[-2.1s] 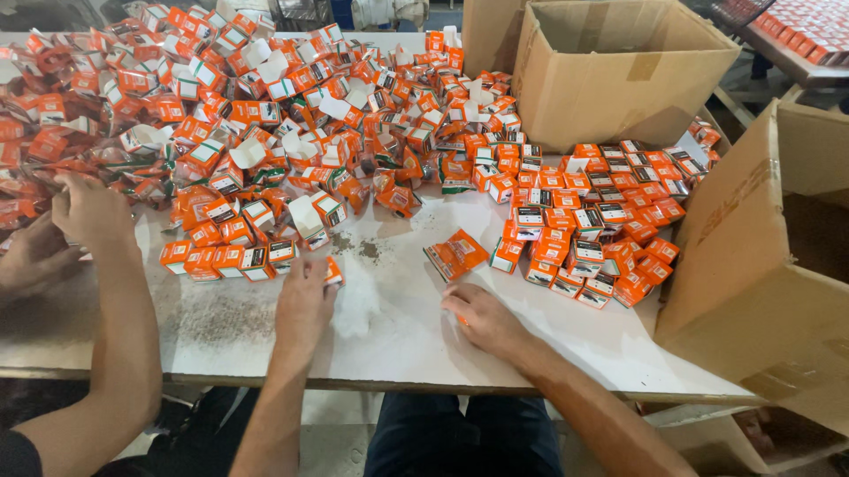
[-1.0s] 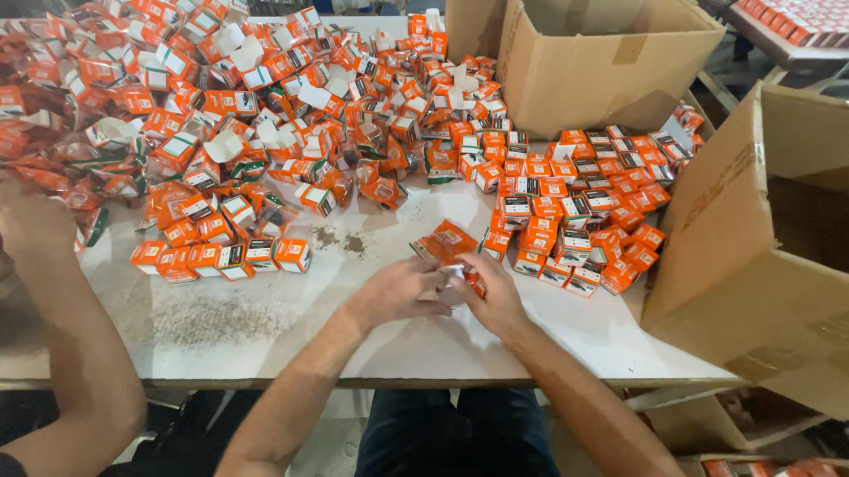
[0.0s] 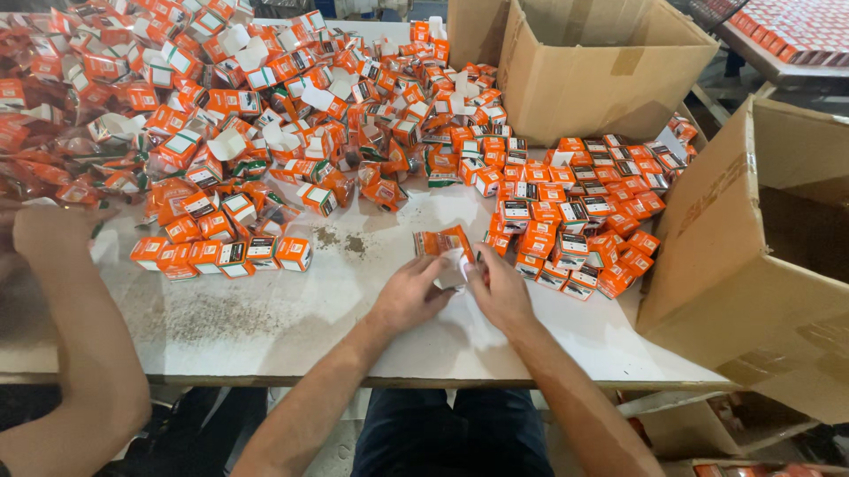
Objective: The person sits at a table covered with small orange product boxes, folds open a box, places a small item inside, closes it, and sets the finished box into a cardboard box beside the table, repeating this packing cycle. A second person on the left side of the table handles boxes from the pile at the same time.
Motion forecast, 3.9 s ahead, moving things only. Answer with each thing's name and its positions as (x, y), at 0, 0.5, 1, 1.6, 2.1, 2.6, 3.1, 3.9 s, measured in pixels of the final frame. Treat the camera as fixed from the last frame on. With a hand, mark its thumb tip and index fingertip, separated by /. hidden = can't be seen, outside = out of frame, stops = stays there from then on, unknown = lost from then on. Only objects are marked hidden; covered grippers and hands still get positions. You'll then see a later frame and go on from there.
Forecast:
orange plastic packet: (480, 268) (462, 275) (455, 293) (461, 284) (467, 280) hidden hidden hidden
left hand: (450, 295)/(446, 264) (447, 305)/(451, 254) (452, 310)/(457, 272) (456, 308)/(459, 281) (458, 308)/(460, 285) (456, 302)/(447, 288) (459, 300)/(450, 269) (447, 299)/(451, 286)
right hand: (471, 271)/(477, 249) (452, 294)/(469, 261) (458, 289)/(463, 274) (467, 293)/(472, 287) (470, 287)/(477, 273) (469, 290)/(480, 267) (466, 295)/(462, 274) (464, 304)/(460, 285)

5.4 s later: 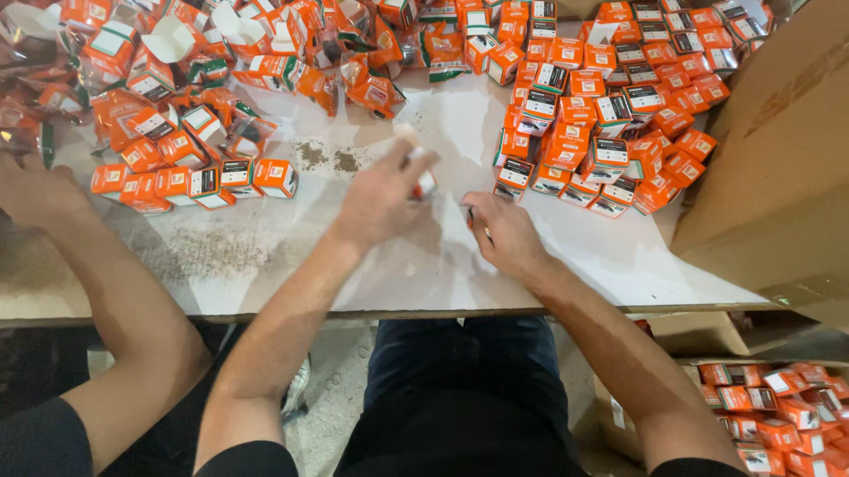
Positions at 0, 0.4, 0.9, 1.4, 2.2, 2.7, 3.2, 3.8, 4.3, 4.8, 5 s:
orange plastic packet: (475, 221) (487, 211) (506, 208) (510, 205) (509, 215) (507, 192) (473, 195) (464, 204) (475, 202) stops
small orange product box: (418, 170) (461, 202) (469, 198) (470, 197) (470, 202) (461, 199) (470, 201) (463, 203) (476, 203) (472, 209) (470, 206)
left hand: (424, 202)/(432, 161) (470, 250)/(479, 193) (448, 220)/(463, 193) (448, 219)/(449, 204) (472, 228)/(464, 194) (468, 224)/(466, 174) (471, 224)/(471, 166) (471, 227)/(466, 188) (481, 225)/(473, 184) (461, 234)/(466, 206) (467, 230)/(465, 204)
right hand: (476, 220)/(467, 204) (471, 219)/(480, 194) (488, 199)/(494, 185) (492, 195)/(499, 186) (489, 207)/(489, 196) (502, 210)/(510, 171) (480, 216)/(490, 184) (473, 209)/(472, 195) (485, 212)/(487, 197) (498, 198)/(503, 195) (494, 206)/(489, 195)

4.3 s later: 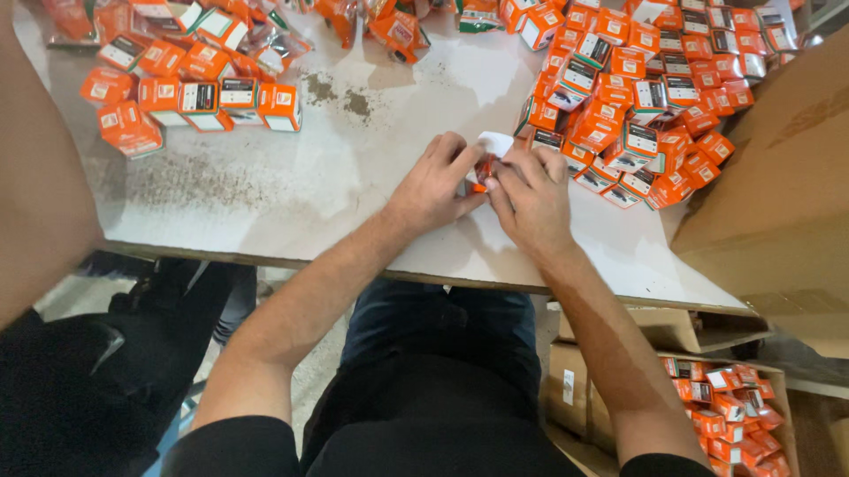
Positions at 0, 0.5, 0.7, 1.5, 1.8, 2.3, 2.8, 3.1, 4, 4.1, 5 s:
small orange product box: (483, 172) (480, 177) (479, 174) (479, 179) (485, 178) (483, 169) (564, 119) stops
orange plastic packet: (398, 34) (398, 34) (398, 34) (398, 34) (398, 34) (398, 34) (406, 37) (448, 193) hidden hidden hidden
small orange product box: hidden hidden hidden hidden hidden hidden hidden hidden (393, 89) (432, 136) (456, 169)
left hand: (482, 197)/(483, 152) (462, 202)/(472, 174) (468, 199)/(472, 172) (471, 201)/(468, 161) (477, 199)/(471, 160) (464, 197)/(472, 186) (428, 44)/(410, 8) (424, 190)/(433, 173) (380, 74)/(404, 57) (427, 123)/(441, 113) (450, 149)/(432, 148)
right hand: (490, 183)/(495, 168) (505, 171)/(511, 168) (501, 179)/(498, 166) (480, 187)/(484, 167) (477, 193)/(484, 170) (479, 205)/(479, 183) (541, 155)/(547, 133) (446, 198)/(451, 161) (468, 195)/(458, 181) (461, 208)/(449, 184) (479, 184)/(479, 175)

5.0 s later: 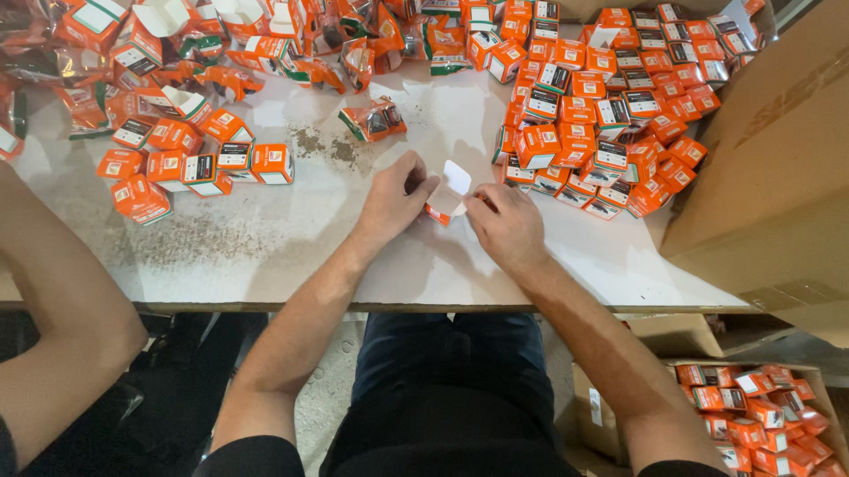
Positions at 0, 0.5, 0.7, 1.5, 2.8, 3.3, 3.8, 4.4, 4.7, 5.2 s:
small orange product box: (537, 146) (537, 146) (537, 146) (537, 146) (537, 146) (537, 146) (537, 146) (550, 141) (575, 136) hidden
orange plastic packet: hidden (473, 209) (472, 203) (454, 199) hidden hidden hidden hidden hidden hidden
small orange product box: (446, 199) (438, 181) (424, 168) (454, 196) (454, 187) (456, 197) (457, 191) hidden hidden hidden
pile of closed orange boxes: (604, 122) (604, 122) (604, 122) (604, 122) (604, 122) (604, 122) (604, 122) (624, 114) (628, 104) (620, 106)
left hand: (438, 181)/(421, 182) (447, 200)/(435, 175) (437, 186)/(424, 155) (457, 218)/(459, 184) (457, 211)/(451, 193) (456, 215)/(436, 195) (453, 217)/(451, 201) (567, 189)/(544, 102) (588, 145)/(572, 91) (589, 186)/(601, 131)
right hand: (469, 211)/(468, 202) (465, 215)/(474, 167) (463, 223)/(481, 175) (471, 205)/(469, 186) (461, 213)/(462, 187) (460, 218)/(461, 192) (464, 218)/(458, 199) (566, 188)/(646, 135) (585, 176)/(662, 121) (594, 172)/(641, 135)

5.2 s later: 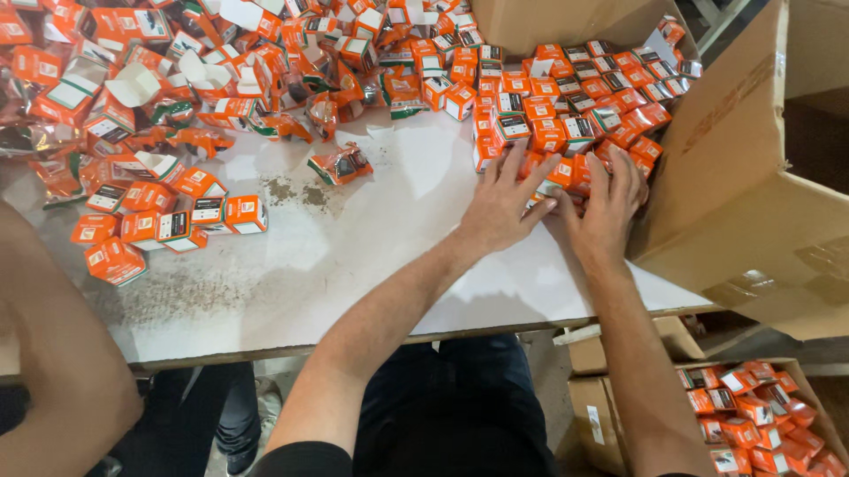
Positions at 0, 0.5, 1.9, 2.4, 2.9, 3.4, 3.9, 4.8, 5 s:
orange plastic packet with green edge: (340, 164) (340, 164) (340, 164) (380, 282) (428, 263) (481, 255) (480, 263) (431, 273) (437, 265)
bunch of open orange boxes and packets: hidden (364, 66) (364, 148) (371, 187) (332, 171) (347, 173) stops
small orange product box: hidden hidden hidden hidden hidden (459, 221) (443, 255) (433, 265) (439, 264)
left hand: (553, 206)/(556, 156) (494, 169)/(484, 114) (384, 115)/(377, 101) (405, 105)/(396, 92) (417, 189)/(421, 186) (455, 223)/(455, 207) (435, 263)/(421, 253) (441, 287)/(438, 242) (445, 286)/(437, 240)
right hand: (556, 193)/(592, 156) (546, 232)/(564, 200) unknown

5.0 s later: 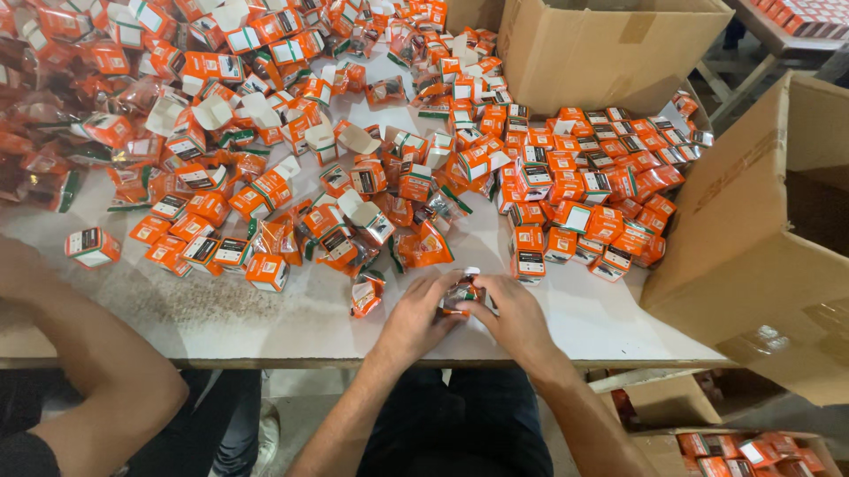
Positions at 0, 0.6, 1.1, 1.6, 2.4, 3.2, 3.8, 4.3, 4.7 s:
small orange product box: (459, 297) (458, 296) (456, 297) (456, 297) (458, 314) (601, 277) stops
orange plastic packet: (366, 294) (366, 294) (366, 294) (366, 294) (366, 294) (363, 300) (441, 335) (486, 341) (490, 344)
small orange product box: (338, 248) (338, 248) (338, 248) (338, 248) (338, 248) (338, 248) (339, 250) (447, 329) (448, 325)
left hand: (462, 320)/(458, 275) (458, 325)/(452, 290) (457, 325)/(450, 301) (458, 325)/(453, 300) (458, 334)/(450, 313) (372, 311)/(372, 279) (321, 245)/(341, 216) (437, 351)/(443, 295) (428, 349)/(429, 336)
right hand: (461, 307)/(474, 279) (462, 317)/(465, 290) (477, 316)/(477, 289) (473, 320)/(466, 303) (466, 324)/(464, 307) (562, 309)/(570, 284) (447, 342)/(446, 331) (469, 335)/(474, 309) (472, 323)/(470, 315)

